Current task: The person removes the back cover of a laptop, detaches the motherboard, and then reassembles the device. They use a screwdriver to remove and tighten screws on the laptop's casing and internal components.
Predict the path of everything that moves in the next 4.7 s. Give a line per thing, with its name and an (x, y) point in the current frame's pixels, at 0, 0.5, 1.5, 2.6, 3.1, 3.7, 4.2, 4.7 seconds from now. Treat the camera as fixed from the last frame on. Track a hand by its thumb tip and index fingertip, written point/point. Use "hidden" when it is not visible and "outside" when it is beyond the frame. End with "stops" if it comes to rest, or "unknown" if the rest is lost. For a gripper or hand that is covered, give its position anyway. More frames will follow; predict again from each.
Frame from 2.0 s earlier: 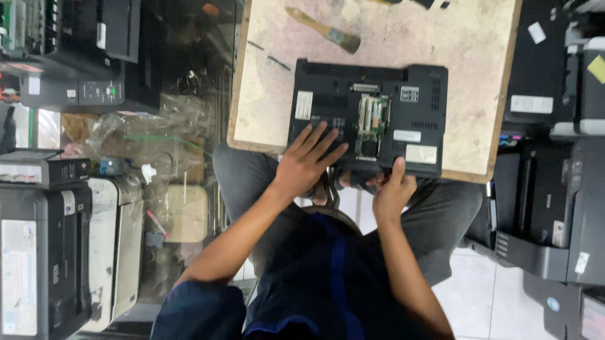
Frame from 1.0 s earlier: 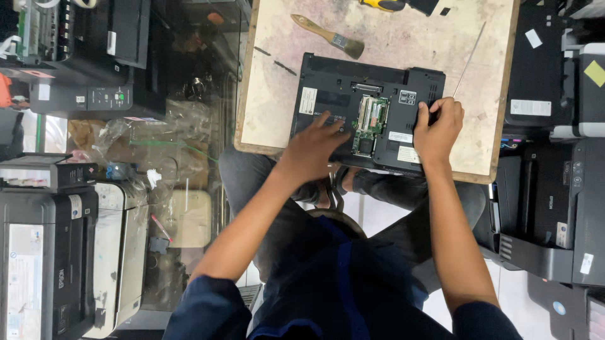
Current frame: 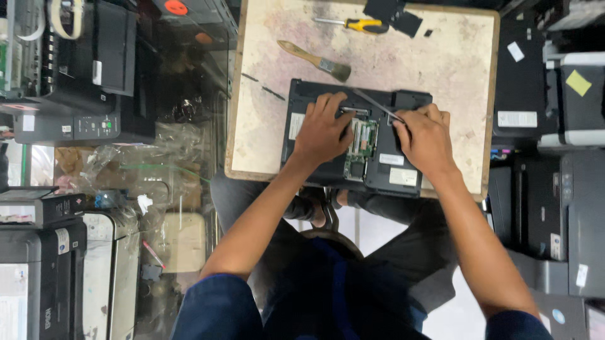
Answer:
long thin yellow-handled screwdriver: (390, 114) (379, 113) (379, 114) (353, 87) (348, 94) stops
black vented laptop cover panel: (392, 14) (388, 13) hidden (364, 154) (361, 164) (369, 154) (374, 158) (361, 155)
left hand: (346, 125)/(353, 113) (346, 130)/(353, 114) (348, 125)/(352, 115) (339, 114)/(342, 103) stops
right hand: (395, 123)/(394, 114) (397, 37)/(407, 1) unknown

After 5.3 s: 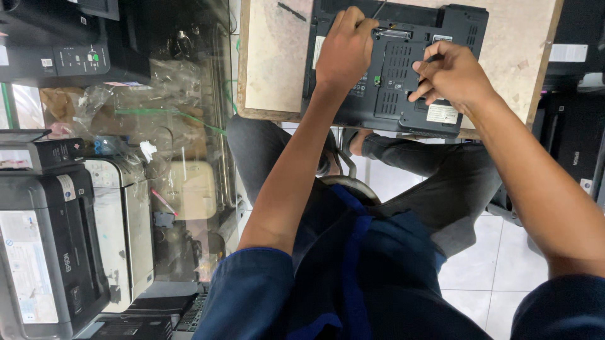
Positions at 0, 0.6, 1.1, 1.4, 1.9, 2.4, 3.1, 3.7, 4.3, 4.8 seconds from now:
long thin yellow-handled screwdriver: (379, 9) (378, 12) (380, 14) (401, 13) (399, 11) (397, 7) (422, 18) (424, 11) outside (532, 34)
left hand: (366, 30)/(375, 22) (366, 30)/(374, 23) (366, 31)/(379, 25) (379, 45)/(392, 40) (385, 42)/(388, 36) (378, 39)/(384, 31) (400, 75)/(396, 54) (397, 64)/(394, 53) (399, 54)/(408, 42) (403, 96)/(409, 78)
right hand: (414, 65)/(423, 63) (410, 58)/(426, 79) (407, 60)/(433, 78) (407, 63)/(426, 49) (413, 65)/(418, 50) (416, 57)/(417, 54) (422, 62)/(421, 41) (430, 48)/(427, 32) outside (571, 2)/(567, 13)

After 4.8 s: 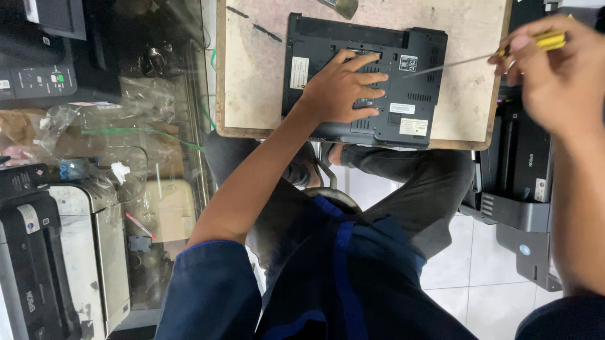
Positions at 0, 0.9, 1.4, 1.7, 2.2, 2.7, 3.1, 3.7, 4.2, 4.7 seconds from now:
long thin yellow-handled screwdriver: (487, 57) (452, 82) (449, 82) (449, 82) (449, 84) (445, 87) (424, 83) (419, 71) (424, 76) (424, 81)
left hand: (378, 111)/(382, 94) (377, 111)/(384, 94) (377, 111)/(384, 94) (377, 111)/(384, 95) (375, 113)/(384, 94) (375, 112)/(383, 95) (389, 105)/(400, 81) (425, 89)/(394, 85) (430, 84)/(401, 90) (430, 94)/(415, 93)
right hand: (516, 30)/(514, 38) (466, 68)/(468, 75) (465, 66)/(464, 74) (463, 68)/(464, 73) (464, 71)/(471, 77) (457, 74)/(470, 79) (435, 85)/(430, 79) (439, 70)/(427, 71) (438, 77)/(430, 69) (456, 85)/(428, 90)

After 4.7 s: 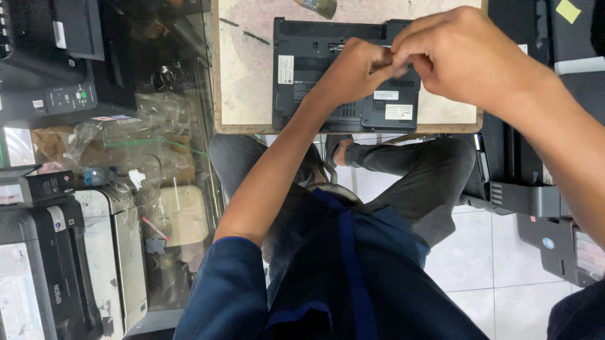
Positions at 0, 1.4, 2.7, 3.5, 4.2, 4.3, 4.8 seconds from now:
long thin yellow-handled screwdriver: (397, 60) (396, 50) (407, 47) (404, 51) (403, 69) stops
left hand: (407, 74)/(393, 75) (396, 66)/(389, 78) (399, 63)/(395, 80) (394, 70)/(396, 73) (379, 92)/(386, 85) (380, 90)/(386, 82) (380, 88)/(386, 80)
right hand: (424, 59)/(398, 66) (395, 61)/(398, 35) (404, 49)/(423, 40) (399, 34)/(429, 37) (403, 46)/(418, 54) (402, 44)/(417, 54) (399, 42)/(412, 53)

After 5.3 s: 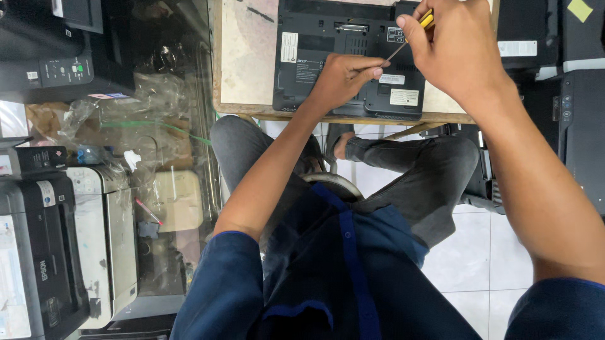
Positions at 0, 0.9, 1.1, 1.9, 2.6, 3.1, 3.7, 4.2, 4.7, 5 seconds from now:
long thin yellow-handled screwdriver: (405, 44) (388, 54) (389, 47) (388, 43) (393, 47) (390, 46) (386, 55) (403, 75) stops
left hand: (382, 71)/(389, 63) (392, 57)/(377, 69) (395, 61)/(386, 70) (387, 54)/(385, 63) (396, 56)/(381, 69) (392, 60)/(377, 72) (371, 93)/(377, 70) (359, 101)/(362, 84) stops
right hand: (403, 20)/(417, 26) (391, 35)/(404, 26) (391, 37)/(422, 40) (385, 31)/(413, 19) (391, 23)/(425, 21) (387, 34)/(414, 30) (382, 46)/(399, 45) (407, 60)/(414, 69) (404, 63)/(410, 70) (401, 62)/(407, 71)

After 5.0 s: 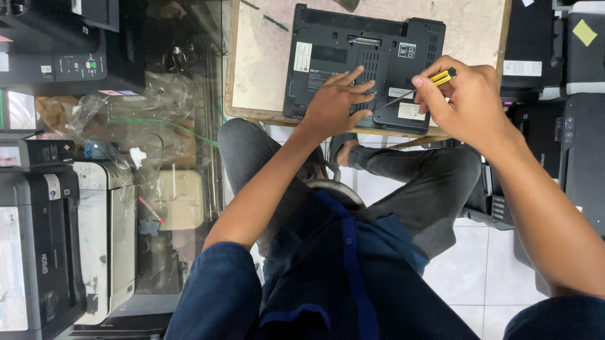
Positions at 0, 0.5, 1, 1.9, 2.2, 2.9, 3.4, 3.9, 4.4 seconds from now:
long thin yellow-handled screwdriver: (415, 91) (418, 86) (420, 79) (411, 84) (404, 91) (401, 82) (410, 92) (392, 81) (388, 93)
left hand: (370, 113)/(373, 96) (370, 113)/(372, 97) (370, 113)/(371, 97) (370, 114)/(373, 97) (378, 115)/(380, 93) (398, 98)/(389, 102) (409, 95)/(393, 104) (395, 93)/(381, 101) (395, 105)/(371, 112)
right hand: (416, 80)/(421, 89) (419, 75)/(428, 84) (424, 65)/(434, 68) (414, 84)/(420, 74) (399, 87)/(422, 84) (387, 75)/(424, 81) (419, 75)/(427, 68) (396, 82)/(406, 74) (396, 98)/(415, 91)

